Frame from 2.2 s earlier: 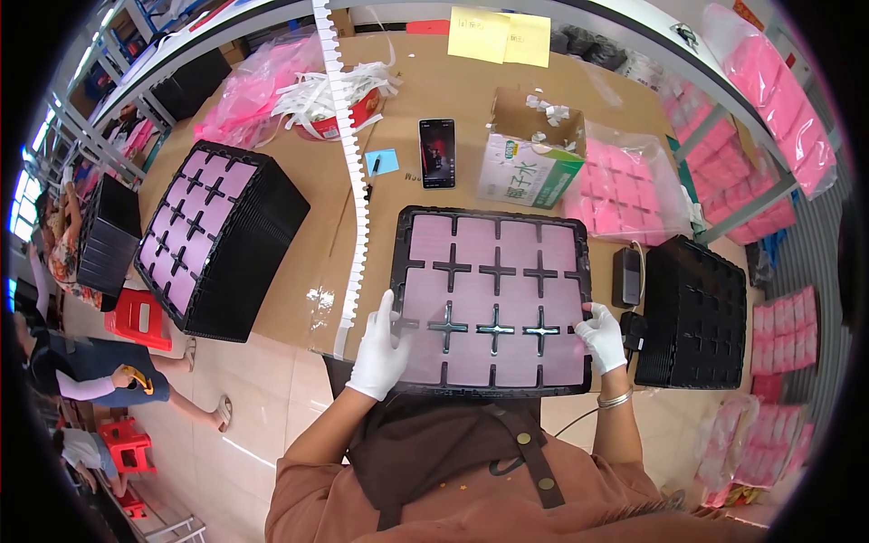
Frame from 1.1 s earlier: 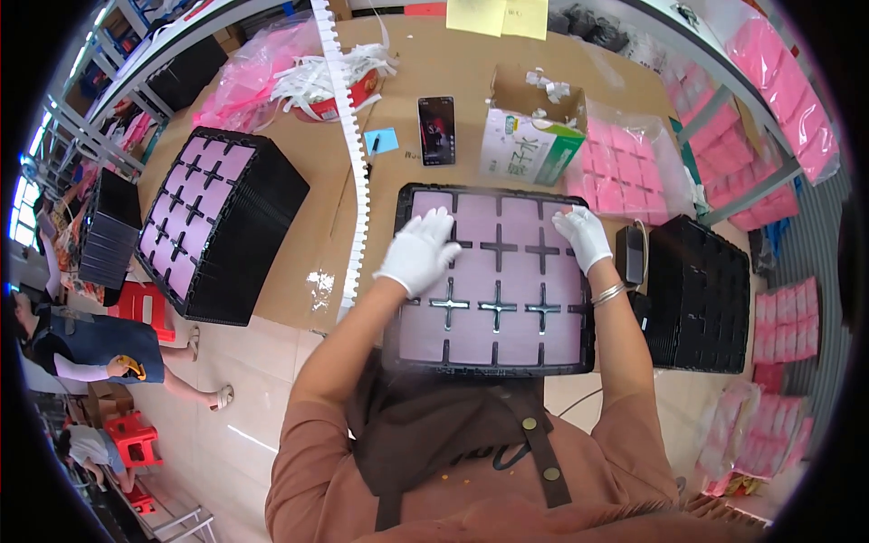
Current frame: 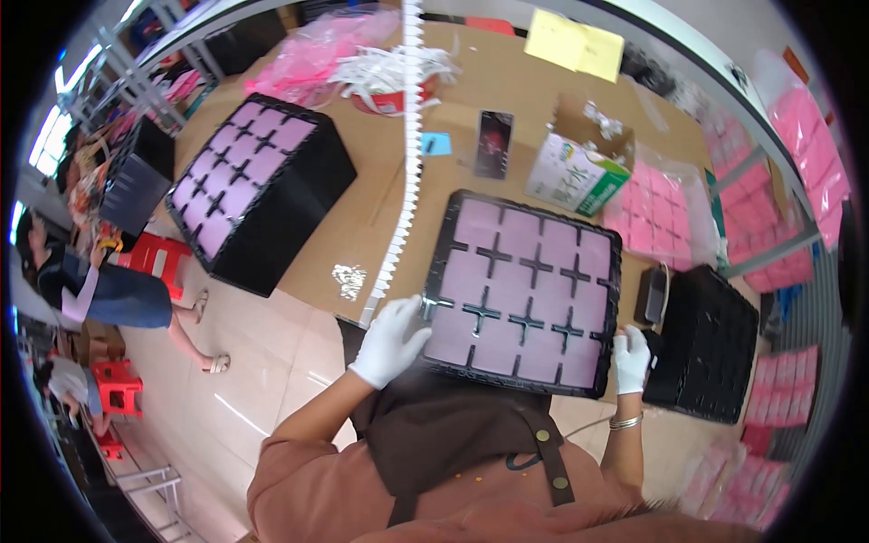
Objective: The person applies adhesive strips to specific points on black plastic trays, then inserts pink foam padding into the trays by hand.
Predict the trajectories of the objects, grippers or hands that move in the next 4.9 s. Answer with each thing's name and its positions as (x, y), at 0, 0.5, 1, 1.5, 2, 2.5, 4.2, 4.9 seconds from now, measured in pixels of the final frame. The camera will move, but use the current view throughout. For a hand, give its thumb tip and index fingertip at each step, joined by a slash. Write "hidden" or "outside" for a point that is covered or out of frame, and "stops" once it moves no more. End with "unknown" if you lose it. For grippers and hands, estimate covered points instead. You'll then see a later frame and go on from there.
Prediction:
black plastic tray with pink foam: (523, 292) (530, 264) (230, 165) (249, 165) (242, 170) stops
long white strip of adhesive tabs: (411, 156) (411, 156) (411, 156) (411, 156) (419, 116) (433, 127) (384, 147) (387, 152)
left hand: (434, 343)/(430, 315) (421, 327)/(404, 298) (199, 250)/(187, 243) (207, 239)/(198, 241) (406, 240)/(384, 219) (425, 246)/(413, 248) (382, 259)/(388, 261) (386, 263)/(392, 267)
right hand: (613, 337)/(613, 340) (651, 315)/(642, 315) (568, 317)/(564, 316) (557, 318)/(554, 316) (525, 323)/(522, 321) (502, 319)/(500, 319) (472, 230)/(482, 216) (449, 312)/(452, 308)

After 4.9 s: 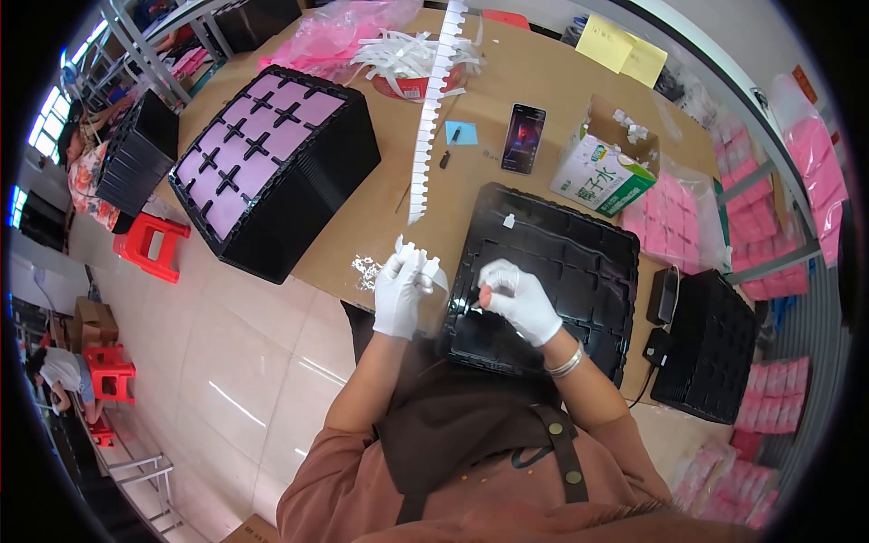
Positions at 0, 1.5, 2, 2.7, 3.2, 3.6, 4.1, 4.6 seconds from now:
long white strip of adhesive tabs: (426, 136) (453, 144) (442, 149) (449, 140) (443, 143) (449, 135) (441, 131) (431, 137)
left hand: (415, 252)/(421, 256) (468, 262)/(472, 263) (475, 273)/(478, 267) (446, 272)/(445, 261) (438, 273)/(438, 266) (454, 287)/(456, 290) stops
right hand: (480, 305)/(485, 301) (582, 252)/(592, 238) (511, 305)/(515, 300) (598, 350)/(601, 350) (609, 347)/(612, 348) (617, 255)/(618, 254) stops

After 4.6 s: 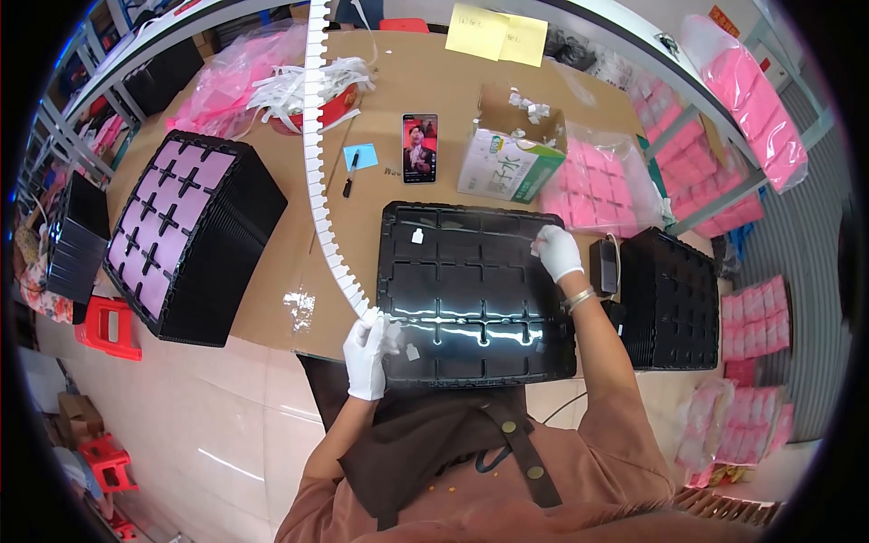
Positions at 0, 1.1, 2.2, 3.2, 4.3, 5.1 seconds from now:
long white strip of adhesive tabs: (315, 174) (323, 166) (332, 173) (332, 163) (331, 178) (333, 176)
left hand: (378, 319)/(386, 319) (397, 323)/(399, 317) (404, 323)/(406, 326) (404, 323)/(408, 320) (402, 321)/(402, 330) (401, 324)/(403, 327)
right hand: (542, 242)/(541, 243) (430, 230)/(431, 228) (438, 234)/(434, 229) (431, 232)/(433, 230) stops

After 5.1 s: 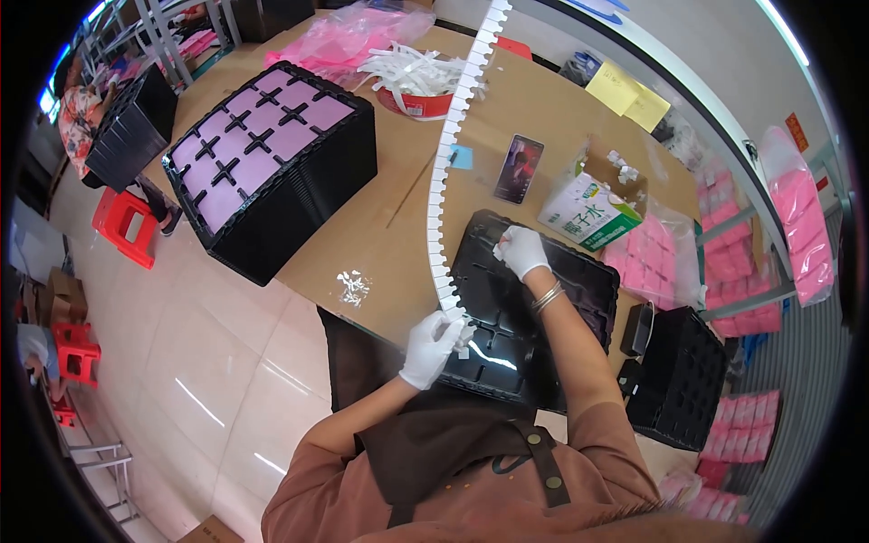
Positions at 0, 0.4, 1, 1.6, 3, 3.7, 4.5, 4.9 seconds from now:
pink foam padding sheet: hidden hidden hidden hidden hidden (644, 254) (648, 250) (659, 263)
long white strip of adhesive tabs: (440, 166) (442, 166) (436, 165) (398, 181) (398, 188) (447, 147) stops
left hand: (461, 322)/(460, 326) (461, 321)/(459, 326) (458, 319)/(457, 325) (391, 295)/(398, 292) (390, 302)/(394, 304) (352, 283)/(334, 270) (453, 286)/(447, 267) (525, 278)/(542, 294)
right hand: (503, 243)/(504, 245) (499, 248)/(501, 249) (618, 176)/(615, 171) (513, 300)/(506, 297) (550, 270)/(549, 272) (616, 265)/(615, 263) (624, 258)/(623, 257) (681, 257)/(678, 259)

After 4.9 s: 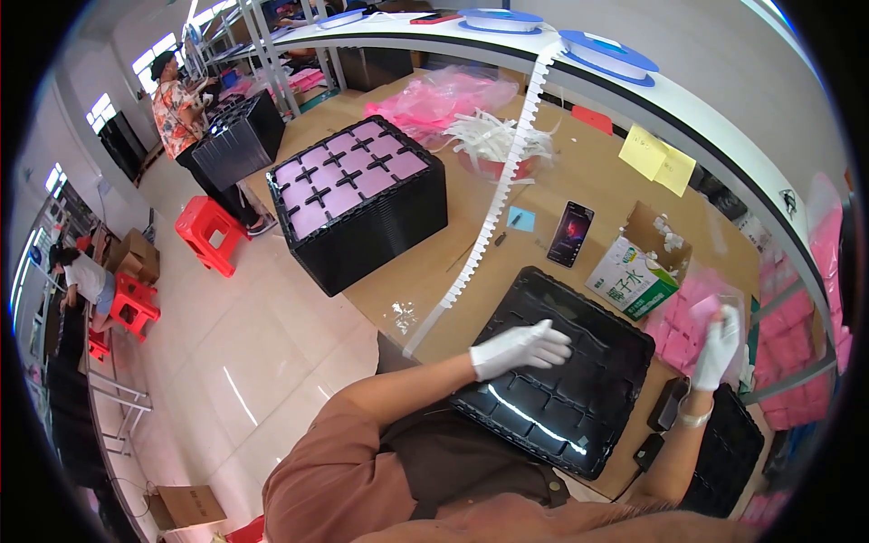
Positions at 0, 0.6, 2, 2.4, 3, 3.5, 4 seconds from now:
pink foam padding sheet: (690, 326) (578, 391) (586, 331) (565, 352) (558, 368) stops
left hand: (546, 322)/(565, 343) (527, 358)/(531, 367) (510, 291)/(515, 285) (509, 319)/(515, 319) (480, 370)/(472, 316) (474, 345)/(471, 317) (544, 335)/(544, 298)
right hand: (712, 319)/(709, 322) (515, 406)/(517, 402) (661, 382)/(684, 360) (633, 387)/(642, 372) (605, 423)/(637, 404) (636, 424)/(648, 413) (636, 338)/(633, 335)

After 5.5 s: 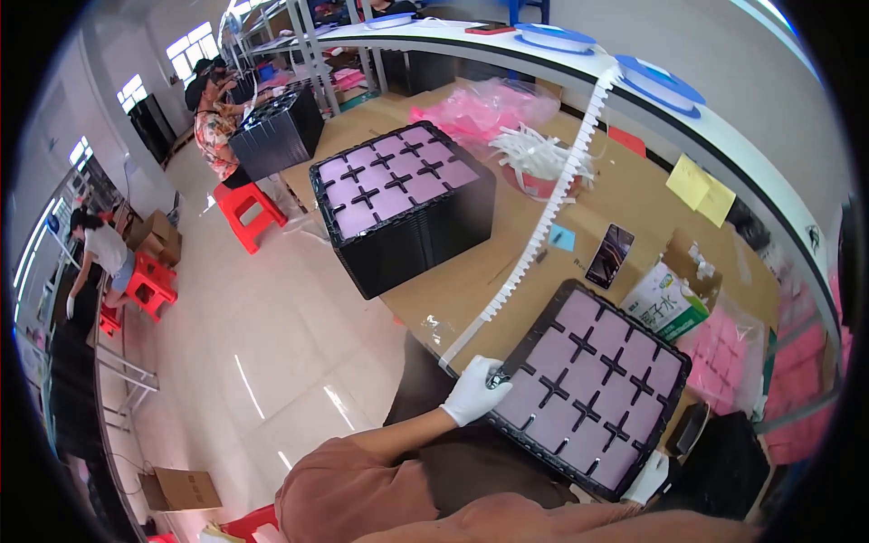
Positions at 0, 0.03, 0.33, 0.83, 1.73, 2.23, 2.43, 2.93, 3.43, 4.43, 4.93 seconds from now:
black plastic tray: (592, 387) (594, 379) (508, 236) (381, 174) (390, 179) stops
pink foam padding sheet: (592, 387) (594, 379) (508, 236) (381, 174) (390, 179) stops
long white strip of adhesive tabs: (550, 214) (550, 214) (550, 214) (550, 214) (550, 214) (532, 208) (530, 204) (527, 215) (527, 217) (535, 228) (552, 232)
left hand: (506, 383)/(500, 363) (503, 383)/(496, 361) (394, 296)/(382, 266) (325, 225)/(316, 221) (476, 260)/(472, 242) (518, 267)/(514, 278) (497, 257)/(498, 268) (498, 290)/(502, 291) (494, 295)/(497, 296) (509, 310)/(513, 307) (537, 331)/(540, 333)
right hand: (660, 445)/(652, 451) (665, 442)/(656, 448) (657, 416)/(652, 409) (615, 415)/(612, 414) (587, 407)/(586, 406) (559, 370)/(559, 364) (508, 331)/(510, 321) (511, 338)/(514, 339) (574, 315)/(584, 307) (526, 381)/(535, 370) (545, 368)/(550, 365)

